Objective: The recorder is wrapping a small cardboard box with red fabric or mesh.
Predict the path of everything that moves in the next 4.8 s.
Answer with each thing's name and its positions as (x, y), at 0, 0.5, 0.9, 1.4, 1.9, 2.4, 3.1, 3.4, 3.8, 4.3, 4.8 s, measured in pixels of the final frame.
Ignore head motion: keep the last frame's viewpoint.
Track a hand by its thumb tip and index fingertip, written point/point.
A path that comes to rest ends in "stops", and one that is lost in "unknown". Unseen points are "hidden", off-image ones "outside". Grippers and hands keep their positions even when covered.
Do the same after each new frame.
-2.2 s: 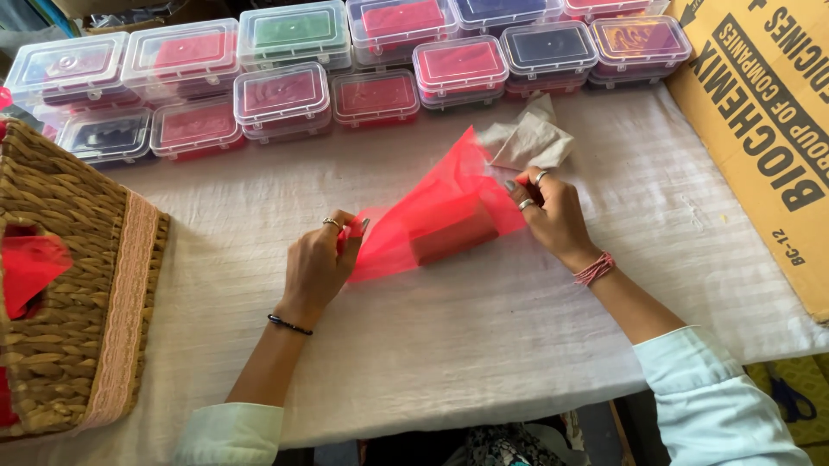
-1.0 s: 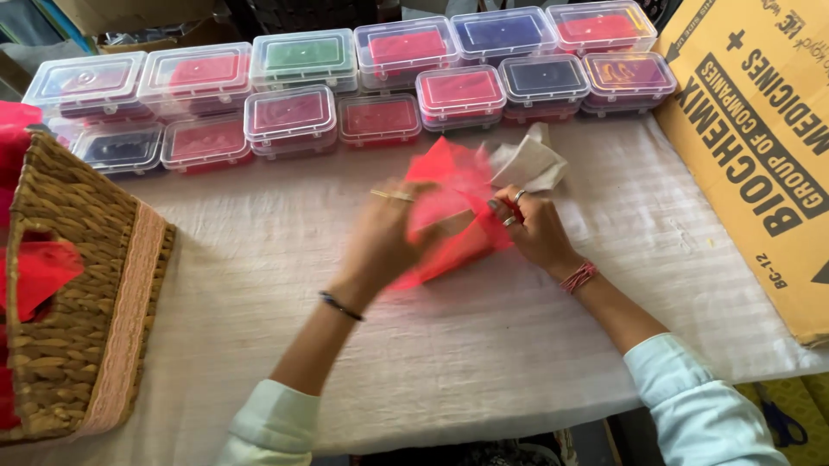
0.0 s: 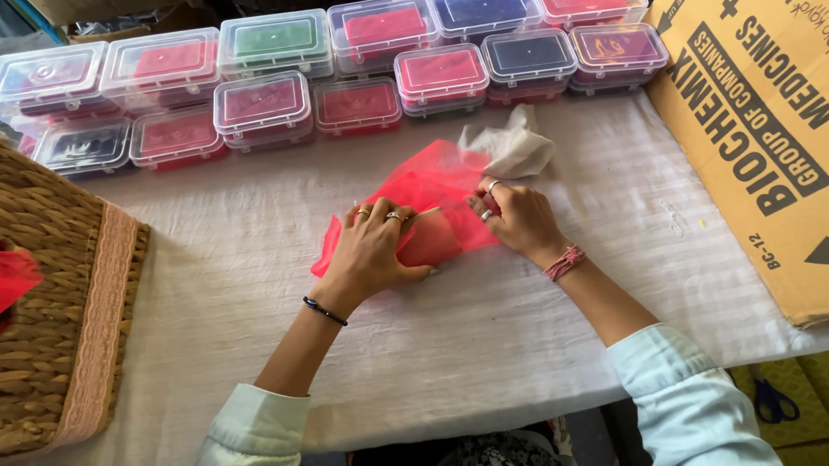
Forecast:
red mesh fabric: (417, 210) (419, 223) (399, 222) (417, 224) (425, 233) (431, 232) (425, 230) (427, 221) (407, 208) (415, 203) (414, 206)
small brown cardboard box: (417, 242) (413, 246) (413, 246) (411, 246) (398, 240) stops
left hand: (428, 275)/(410, 214) (389, 212)/(357, 187) (317, 182)/(309, 195) (408, 228)/(404, 205) (344, 189)/(298, 169) (373, 211)/(367, 199) (320, 168)/(322, 154) (382, 206)/(382, 202) (307, 211)/(318, 187) (404, 278)/(406, 231) (367, 218)/(357, 217)
right hand: (469, 201)/(480, 197) (480, 185)/(488, 181) (444, 253)/(443, 196) (497, 176)/(494, 172) (427, 188)/(428, 166) (433, 171)/(439, 135) (435, 173)/(434, 166) (416, 187)/(409, 165) (429, 187)/(422, 167) (440, 193)/(419, 179) (428, 188)/(421, 178)

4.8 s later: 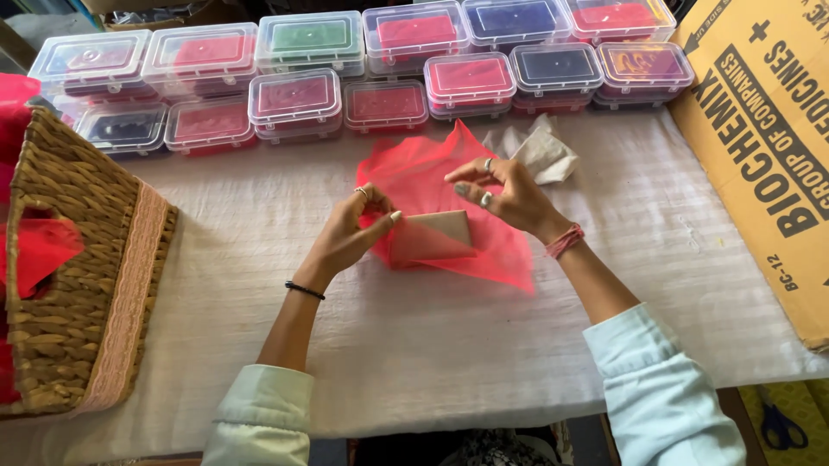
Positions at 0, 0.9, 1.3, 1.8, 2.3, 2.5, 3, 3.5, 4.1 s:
red mesh fabric: (443, 207) (430, 206) (434, 210) (428, 211) (429, 212) (431, 211) (428, 211) (425, 211) (405, 228)
small brown cardboard box: (430, 238) (430, 238) (430, 238) (428, 237) (426, 238) (427, 238) (423, 243) (420, 242) (414, 246)
left hand: (397, 216)/(387, 214) (371, 213)/(356, 211) (410, 215)/(403, 211) (429, 268)/(423, 204) (431, 275)/(421, 211) (435, 270)/(420, 210) (434, 271)/(420, 212) (434, 272)/(418, 216) (417, 273)/(394, 216)
right hand: (459, 190)/(451, 180) (466, 208)/(469, 204) (469, 210)/(471, 205) (467, 212)/(451, 207) (470, 204)/(471, 200) (472, 205)/(474, 199) (461, 192)/(460, 130) (450, 157)/(435, 143) (429, 285)/(417, 236)

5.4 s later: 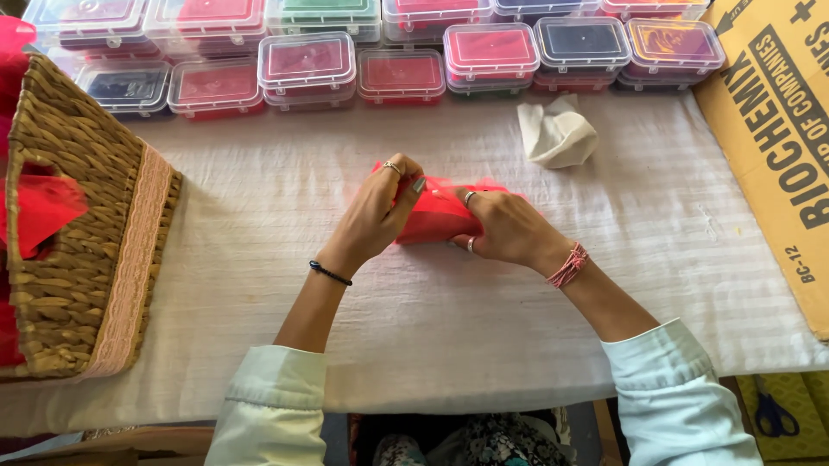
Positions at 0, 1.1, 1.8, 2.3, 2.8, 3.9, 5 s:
small brown cardboard box: (438, 220) (437, 219) (443, 213) (438, 209) (435, 206) (445, 201) (450, 227)
left hand: (420, 182)/(416, 182) (366, 187)/(369, 177) (415, 214)/(418, 202) (403, 212)/(399, 210) (413, 213)/(404, 202) (432, 219)/(432, 191) (424, 200)/(432, 188)
right hand: (458, 243)/(453, 192) (456, 245)/(437, 209) (469, 238)/(469, 234) (458, 232)/(428, 213) (457, 231)/(438, 196) (471, 214)/(459, 189) (475, 216)/(464, 202)

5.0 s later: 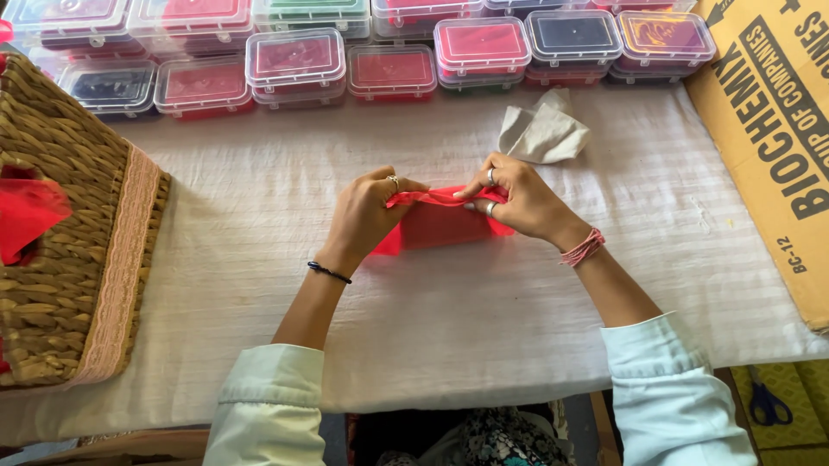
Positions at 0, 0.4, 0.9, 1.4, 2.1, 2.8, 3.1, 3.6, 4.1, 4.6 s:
red mesh fabric: (438, 216) (431, 220) (434, 216) (432, 214) (415, 191) (413, 171) (406, 175) (402, 174) (389, 167) (368, 165)
small brown cardboard box: (443, 223) (441, 220) (443, 215) (442, 213) (437, 197) (432, 186) (417, 187) (402, 180) (372, 164) (346, 162)
left hand: (416, 195)/(424, 183) (419, 235)/(411, 197) (412, 240)/(390, 202) (369, 214)/(377, 204) (316, 167)/(308, 157) (439, 198)/(431, 176) (434, 196)/(428, 178) (382, 170)/(386, 155) (358, 157)/(366, 141) (333, 153)/(341, 142)
right hand: (467, 211)/(457, 197) (468, 247)/(456, 203) (477, 246)/(488, 221) (473, 241)/(454, 169) (456, 227)/(449, 195) (439, 224)/(446, 187) (432, 236)/(430, 204) (452, 211)/(431, 198) (487, 166)/(492, 132) (509, 153)/(486, 155)

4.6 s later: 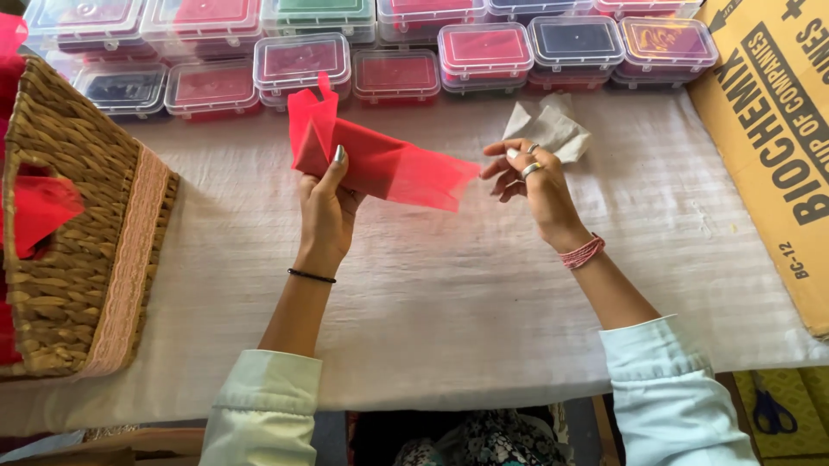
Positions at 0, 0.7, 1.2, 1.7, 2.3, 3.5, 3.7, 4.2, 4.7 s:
red mesh fabric: (373, 162) (444, 218) (475, 272) (478, 266) (460, 248) (467, 268) stops
small brown cardboard box: (352, 159) (433, 205) (478, 262) (480, 254) (456, 236) (468, 255) stops
left hand: (339, 150)/(347, 140) (416, 191)/(430, 178) (471, 262)/(479, 236) (476, 263)/(502, 212) (453, 228)/(455, 172) (467, 250)/(485, 219) (475, 258)/(493, 231) (473, 256)/(489, 226) (469, 257)/(488, 223)
right hand: (514, 151)/(491, 154) (470, 188)/(446, 190) (470, 190)/(473, 193) (489, 165)/(489, 177) (506, 163)/(486, 172) (480, 187)/(480, 180) (487, 190)/(484, 164) (495, 180)/(490, 175) (494, 183)/(489, 169)

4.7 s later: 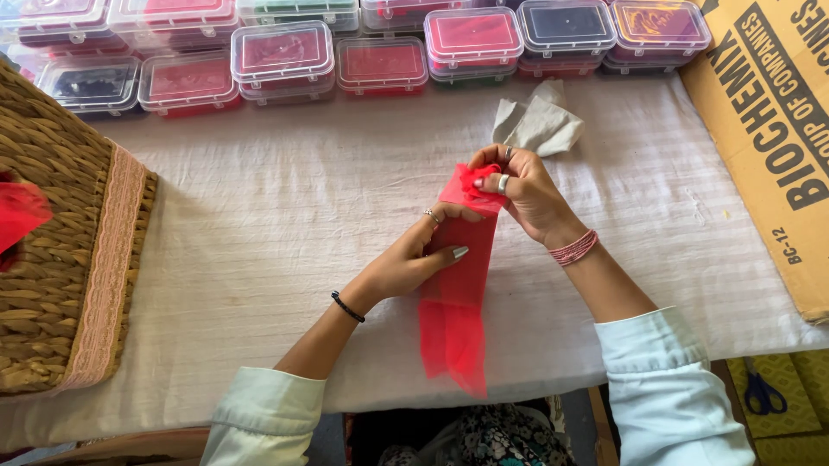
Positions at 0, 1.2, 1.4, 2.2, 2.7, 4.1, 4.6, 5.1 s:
red mesh fabric: (460, 269) (443, 250) (443, 243) (447, 255) (447, 259) (437, 252) (431, 242) (438, 226)
small brown cardboard box: (460, 256) (432, 221) (428, 214) (443, 228) (443, 236) (426, 221) (416, 215) (422, 201)
left hand: (456, 255)/(475, 220) (427, 211)/(425, 168) (417, 217)/(435, 201) (439, 227)/(445, 194) (447, 233)/(426, 162) (420, 211)/(390, 164) (412, 194)/(379, 169) (424, 198)/(375, 149)
right hand: (480, 179)/(474, 165) (451, 218)/(431, 210) (459, 207)/(448, 198) (458, 200)/(456, 187) (461, 210)/(427, 187) (441, 222)/(423, 207) (429, 244)/(419, 212) (445, 203)/(441, 169)

